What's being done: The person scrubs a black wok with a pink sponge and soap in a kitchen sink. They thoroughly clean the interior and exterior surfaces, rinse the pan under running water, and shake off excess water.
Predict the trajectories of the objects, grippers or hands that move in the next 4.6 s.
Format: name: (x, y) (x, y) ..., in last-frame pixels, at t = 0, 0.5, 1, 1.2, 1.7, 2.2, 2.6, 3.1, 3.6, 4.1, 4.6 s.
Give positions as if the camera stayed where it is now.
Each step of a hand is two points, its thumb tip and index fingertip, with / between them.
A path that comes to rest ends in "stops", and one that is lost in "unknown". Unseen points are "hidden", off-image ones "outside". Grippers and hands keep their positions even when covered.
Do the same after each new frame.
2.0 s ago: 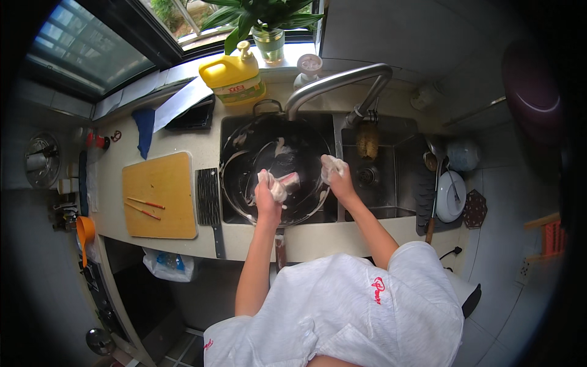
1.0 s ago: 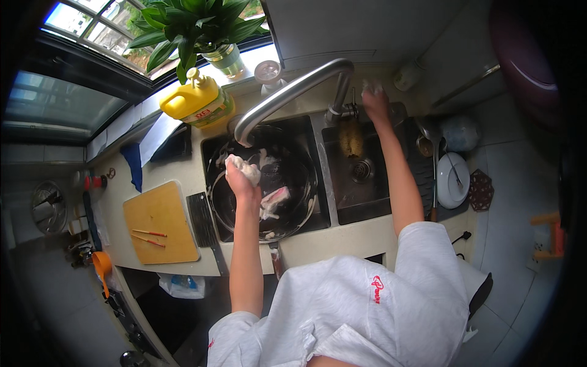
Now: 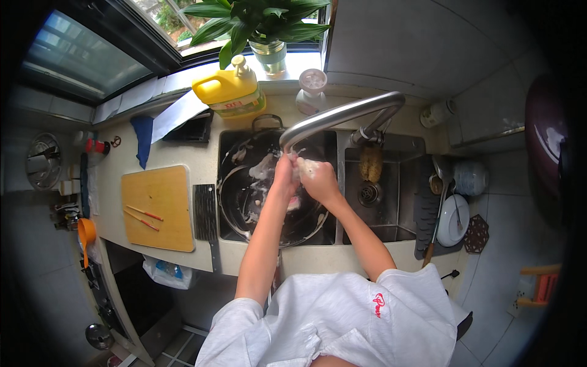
pink sponge: (293, 203) hidden hidden hidden hidden hidden hidden (279, 210) (278, 193) (281, 196) (282, 184)
left hand: (291, 150)/(295, 155) (278, 149)/(290, 147) (280, 146)/(294, 144) (274, 154)/(286, 151) (294, 152)/(299, 152) (278, 151)/(293, 145) (278, 172)/(296, 160) (232, 217)/(236, 209) (253, 264)/(250, 269) (286, 272)/(277, 272) (282, 272)/(278, 267)
right hand: (302, 167)/(305, 169) (275, 154)/(279, 156) (281, 149)/(274, 146) (284, 157)/(275, 152) (385, 129)/(384, 130) (387, 141)/(385, 132) (288, 188)/(283, 170) (287, 211)/(283, 197) (279, 195)/(281, 189) (283, 201)/(286, 178) (287, 192)/(289, 168)

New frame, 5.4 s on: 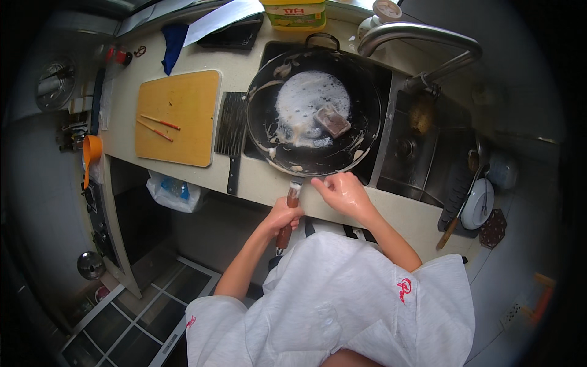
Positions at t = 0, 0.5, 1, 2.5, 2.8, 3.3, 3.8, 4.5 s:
pink sponge: (332, 121) (332, 121) (324, 121) (330, 107) (328, 104) (193, 97) (196, 113) (196, 113)
left hand: (303, 213)/(298, 209) (303, 225)/(303, 218) (298, 217)/(286, 206) (300, 221)/(292, 211) (304, 218)/(294, 209) (302, 220)/(293, 213) (295, 220)/(286, 199) (293, 227)/(283, 219)
right hand: (314, 179)/(328, 192) (286, 193)/(282, 197) (324, 126)/(334, 118) (336, 110)/(345, 103) (323, 101)/(335, 99) (199, 109)/(204, 89) (323, 162)/(327, 152) (287, 207)/(285, 212)

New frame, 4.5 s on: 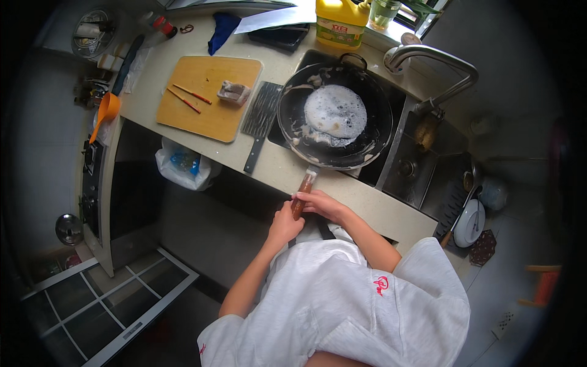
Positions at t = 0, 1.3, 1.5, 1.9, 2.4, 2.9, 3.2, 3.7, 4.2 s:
black wok with wooden handle: (335, 116) (349, 118) (355, 118) (371, 108) (375, 108) (379, 123) (382, 128) (383, 130) (395, 146)
left hand: (301, 216)/(292, 207) (291, 215)/(288, 207) (296, 217)/(294, 209) (316, 223)/(317, 216) (320, 228)/(320, 219) (318, 234)/(316, 230) (317, 239)/(314, 234) (305, 236)/(300, 231) (309, 254)/(306, 246)
right hand: (301, 192)/(295, 200) (299, 175)/(305, 183) (303, 175)/(309, 181) (318, 176)/(324, 181) (322, 176)/(329, 181) (325, 180)/(333, 185) (324, 185)/(333, 191) (316, 181)/(323, 190) (321, 200)/(329, 206)

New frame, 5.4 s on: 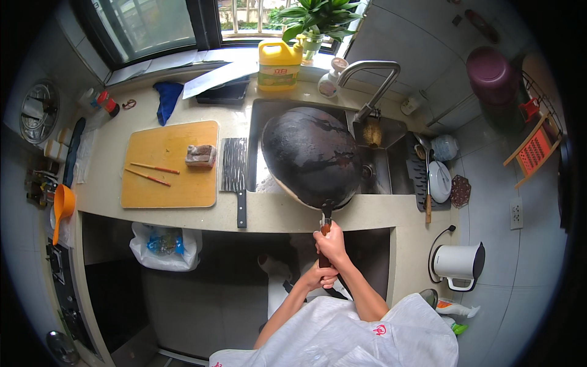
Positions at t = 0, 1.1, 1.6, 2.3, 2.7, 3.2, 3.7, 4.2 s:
black wok with wooden handle: (311, 158) (309, 147) (309, 137) (309, 134) (308, 136) (307, 137) (306, 145) (304, 146)
left hand: (336, 272)/(329, 271) (333, 261)/(325, 265) (335, 257)/(337, 257) (329, 226)/(330, 236) (331, 231)/(319, 234) (326, 235)/(315, 236) (330, 240)/(324, 241) (327, 242)/(321, 240)
right hand: (316, 232)/(321, 232) (314, 221)/(318, 221) (317, 211)/(323, 213) (318, 205)/(327, 207) (316, 205)/(325, 207) (315, 205)/(324, 208) (314, 218)/(321, 221) (309, 226)/(318, 228)

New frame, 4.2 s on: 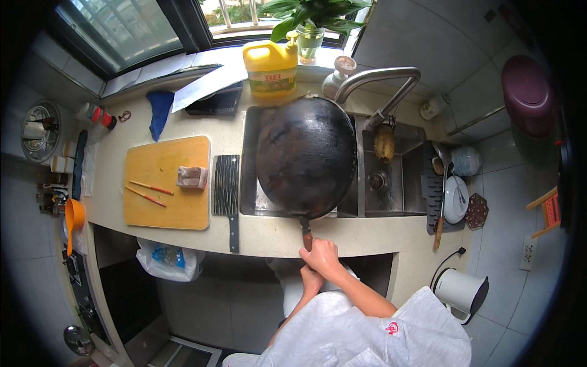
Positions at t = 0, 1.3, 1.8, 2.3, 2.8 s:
black wok with wooden handle: (306, 157) (289, 159) (296, 162) (302, 162) (303, 162)
left hand: (326, 260)/(321, 256) (332, 264)/(327, 262) (339, 269)/(335, 270) (341, 277)/(332, 273) (309, 247)/(308, 252)
right hand: (305, 249)/(316, 249) (308, 246)/(317, 246) (312, 251)/(315, 251) (320, 248)/(325, 247) (318, 243)/(329, 244)

